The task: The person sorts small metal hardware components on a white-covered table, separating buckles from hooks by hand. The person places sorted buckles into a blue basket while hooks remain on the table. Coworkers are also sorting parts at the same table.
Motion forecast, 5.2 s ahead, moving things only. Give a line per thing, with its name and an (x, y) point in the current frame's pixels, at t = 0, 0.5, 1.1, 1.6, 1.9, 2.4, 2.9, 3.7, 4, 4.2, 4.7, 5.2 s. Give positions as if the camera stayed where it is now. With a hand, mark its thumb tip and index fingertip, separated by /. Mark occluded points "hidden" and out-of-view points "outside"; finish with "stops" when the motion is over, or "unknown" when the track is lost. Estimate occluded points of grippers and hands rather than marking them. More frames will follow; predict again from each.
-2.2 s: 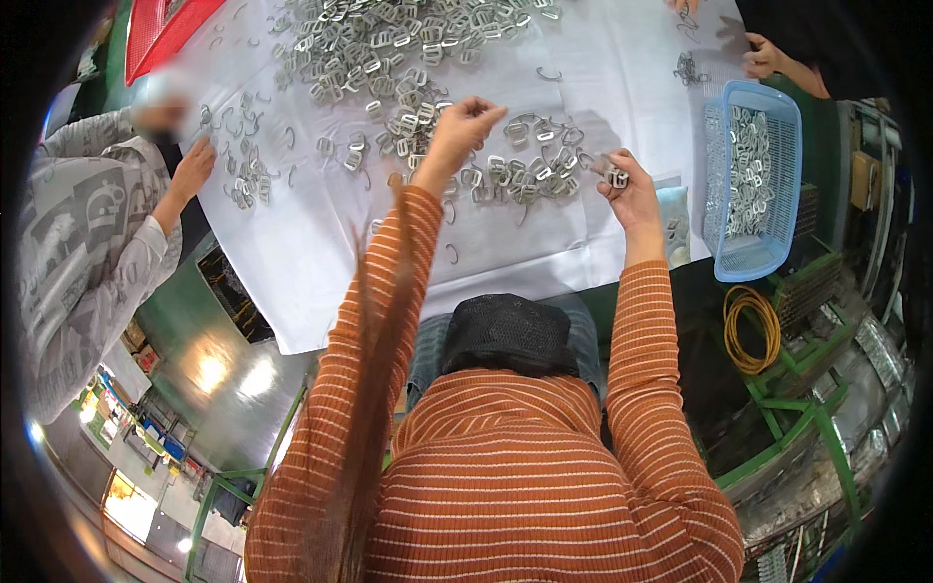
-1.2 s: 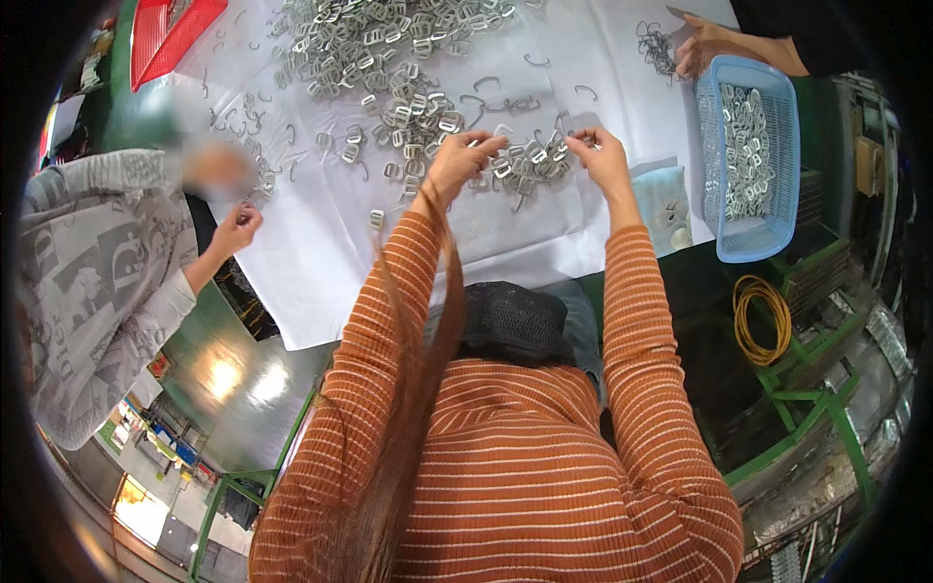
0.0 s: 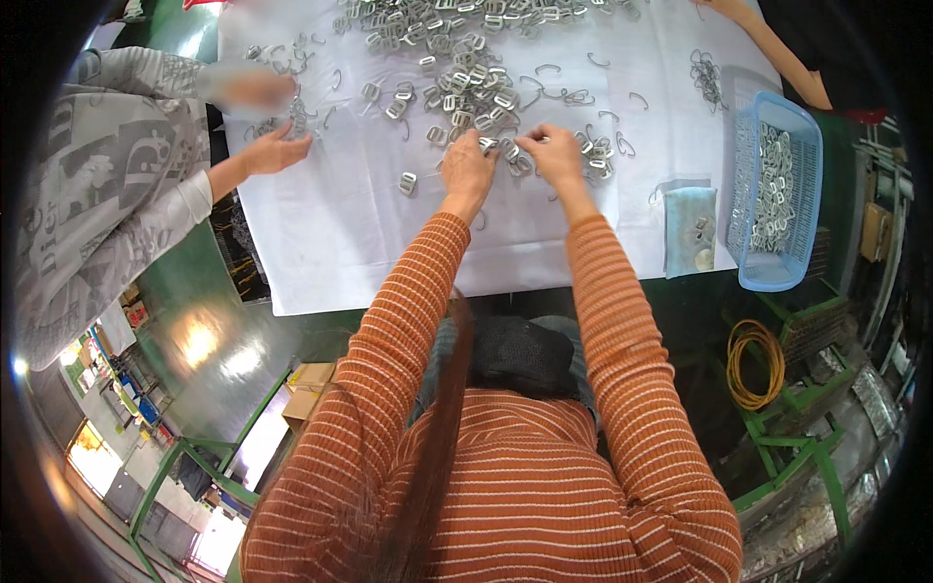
handful of silver buckles: hidden (413, 184) (406, 158) (405, 188) (406, 189) (407, 190) (421, 180) hidden hidden hidden hidden hidden
handful of silver buckles: hidden (522, 163) (542, 161) (523, 165) (537, 172) (557, 182) (577, 225) hidden hidden hidden hidden hidden
left hand: (498, 151)/(479, 141) (424, 159)/(426, 159) (431, 145)/(421, 150) (414, 159)/(425, 154) (471, 149)/(452, 141) (407, 169)/(412, 169) (447, 179)/(431, 180) (614, 156)/(611, 131) (542, 129)/(536, 121) (519, 131)/(509, 127) (508, 146)/(502, 144) (562, 152)/(550, 140)
right hand: (519, 140)/(530, 143) (511, 147)/(518, 151) (521, 164)/(531, 162) (503, 144)/(505, 145) (484, 158)/(500, 144) (531, 182)/(540, 179) (555, 203)/(560, 205) (689, 174)/(694, 156) (586, 148)/(588, 131) (607, 128)/(606, 114) (560, 125)/(561, 117) (581, 124)/(587, 114)

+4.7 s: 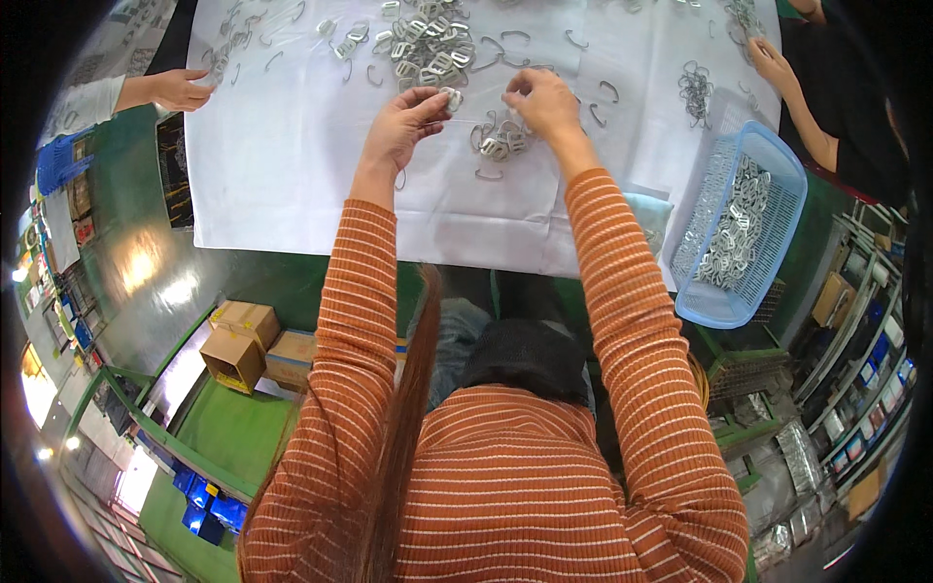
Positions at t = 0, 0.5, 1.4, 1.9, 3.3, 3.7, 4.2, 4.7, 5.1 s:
handful of silver buckles: (449, 101) (448, 108) (447, 124) (384, 139) (447, 158) hidden hidden hidden (309, 199)
handful of silver buckles: hidden hidden (551, 84) (551, 111) (560, 147) (537, 146) (507, 146) (453, 153) (406, 162)
left hand: (448, 107)/(444, 104) (507, 125)/(497, 109) (439, 115)/(443, 114) (380, 115)/(390, 119) (477, 152)/(468, 155) (412, 147)/(411, 155) (381, 156)/(383, 162) (337, 172)/(342, 176) (296, 177)/(309, 174)
right hand: (513, 96)/(517, 88) (538, 101)/(549, 93) (541, 74)/(544, 79) (543, 89)/(544, 99) (537, 121)/(532, 124) (481, 139)/(493, 130) (486, 136)/(493, 134) (401, 171)/(409, 164) (382, 157)/(389, 160)

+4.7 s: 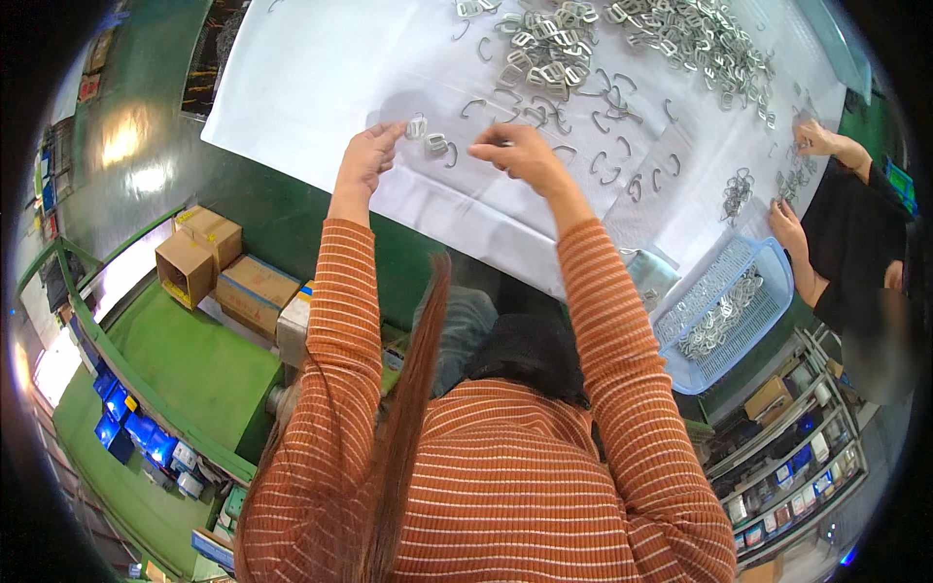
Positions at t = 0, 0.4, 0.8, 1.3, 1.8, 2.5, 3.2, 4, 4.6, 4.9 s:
handful of silver buckles: hidden (368, 138) (402, 61) outside (451, 17) (454, 57) (457, 99) (457, 116) (528, 130) (696, 273)
handful of silver buckles: (534, 159) (489, 147) (524, 88) (570, 18) (551, 19) (584, 72) (612, 128) (667, 215) (662, 201) (712, 322)
left hand: (399, 122)/(399, 128) (366, 110)/(378, 113) (428, 76)/(430, 88) outside (464, 14)/(458, 5) (441, 59)/(437, 67) (475, 101)/(458, 102) (484, 101)/(477, 101) (531, 133)/(524, 135) (698, 272)/(689, 266)
right hand: (473, 152)/(479, 147) (469, 132)/(470, 136) (504, 8)/(520, 7) outside outside/(529, 1) (518, 30)/(531, 28) (596, 106)/(596, 107) (654, 200)/(667, 197) (660, 190)/(662, 195) (720, 302)/(717, 304)

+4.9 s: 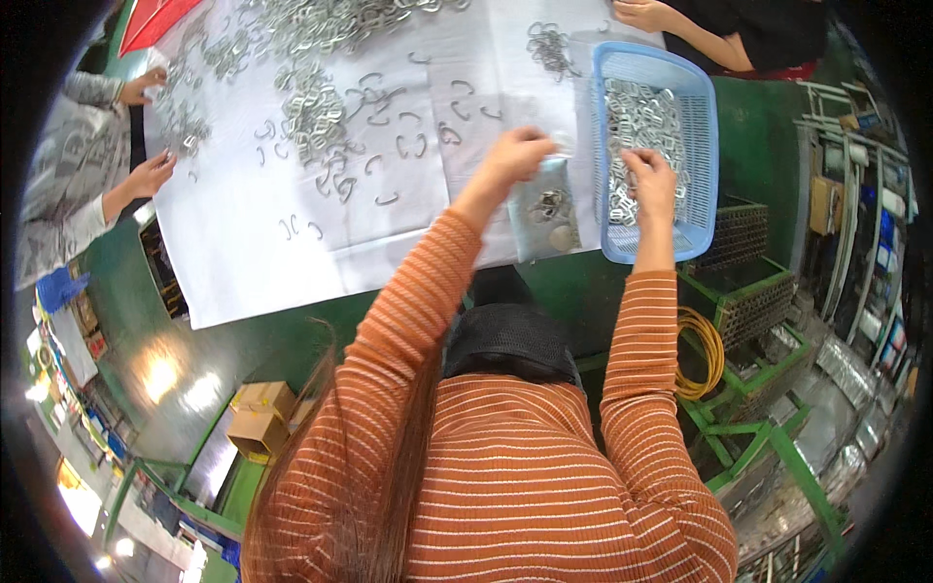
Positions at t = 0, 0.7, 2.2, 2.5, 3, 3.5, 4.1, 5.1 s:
pile of mixed buckles and hooks: (312, 117) (302, 116) (217, 123) stops
handful of silver buckles: hidden hidden hidden (304, 103) (274, 108) (310, 116) (326, 118) (283, 148)
handful of silver buckles: hidden hidden (372, 82) (333, 64) (313, 92) (341, 95) (404, 72) (397, 118)
left hand: (551, 143)/(548, 147) (310, 146)/(289, 122) (282, 125)/(281, 117) (309, 107)/(300, 104) (281, 106)/(268, 110) (313, 115)/(304, 123) (333, 120)/(327, 115) (295, 138)/(299, 140)
right hand: (618, 147)/(623, 152) (357, 131)/(349, 88) (361, 64)/(369, 75) (324, 68)/(340, 57) (308, 96)/(329, 89) (333, 100)/(353, 88) (390, 76)/(409, 69) (378, 120)/(390, 119)

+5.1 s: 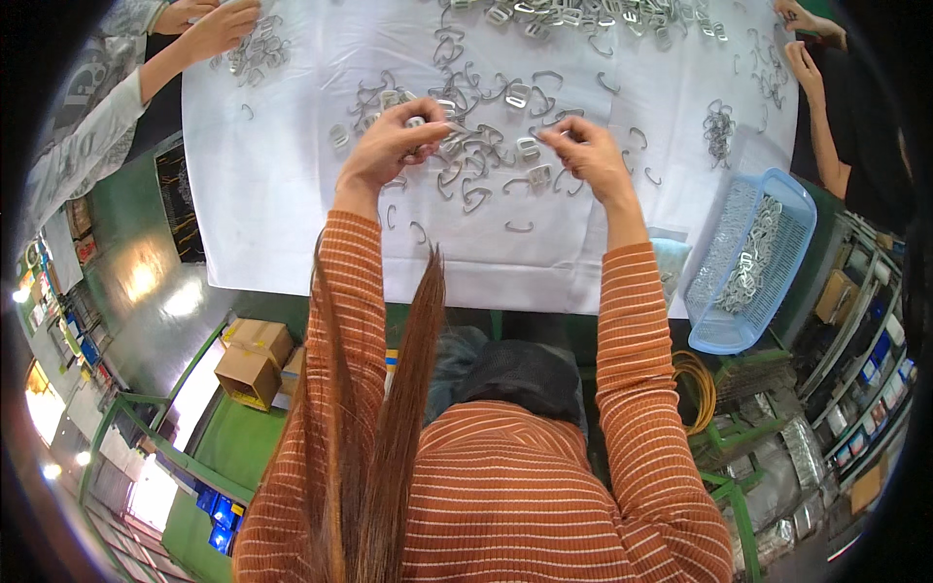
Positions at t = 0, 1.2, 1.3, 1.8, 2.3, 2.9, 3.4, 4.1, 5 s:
pile of mixed buckles and hooks: (455, 131) (455, 131) (455, 131) (413, 128) (424, 147) stops
handful of silver buckles: (418, 128) (755, 276) hidden hidden hidden hidden hidden hidden hidden
handful of silver buckles: (566, 143) (757, 283) hidden hidden hidden hidden hidden hidden hidden
handful of silver buckles: hidden hidden hidden hidden (394, 101) (399, 106) (375, 119) (343, 138) (314, 190)
handful of silver buckles: hidden hidden hidden hidden (524, 95) (533, 149) (505, 178) (479, 116) (504, 136)
left hand: (442, 122)/(442, 125) (752, 268)/(747, 234) (747, 247)/(747, 206) (395, 103)/(382, 94) (388, 105)/(385, 105) (413, 104)/(395, 103) (326, 138)/(324, 143) (362, 129)/(358, 130) (306, 166)/(317, 164)
right hand: (546, 136)/(554, 137) (745, 275)/(756, 266) (755, 268)/(771, 257) (454, 112)/(444, 96) (534, 95)/(541, 86) (516, 154)/(518, 137) (491, 186)/(493, 178) (462, 117)/(475, 116) (449, 134)/(465, 131)

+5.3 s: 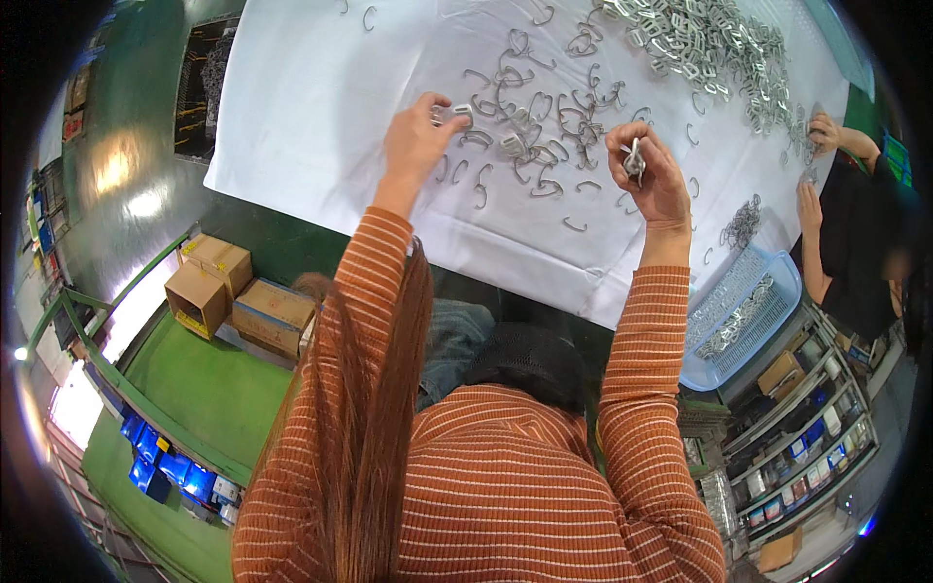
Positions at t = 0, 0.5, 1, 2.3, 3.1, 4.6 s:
pile of dark metal hooks: (742, 223) (742, 223) (742, 223) (742, 223) (745, 239) (543, 119)
handful of silver buckles: (448, 114) (447, 139) (497, 139) (501, 118) hidden hidden
handful of silver buckles: (634, 159) (548, 114) (607, 176) (571, 185) hidden hidden
left hand: (464, 118)/(444, 112) (456, 123)/(454, 134) (511, 147)/(493, 137) (536, 128)/(516, 125) (745, 217)/(754, 214) (682, 186)/(692, 171)
right hand: (625, 131)/(612, 134) (532, 118)/(540, 115) (590, 152)/(581, 150) (567, 192)/(573, 186) (704, 252)/(736, 248) (707, 226)/(714, 222)

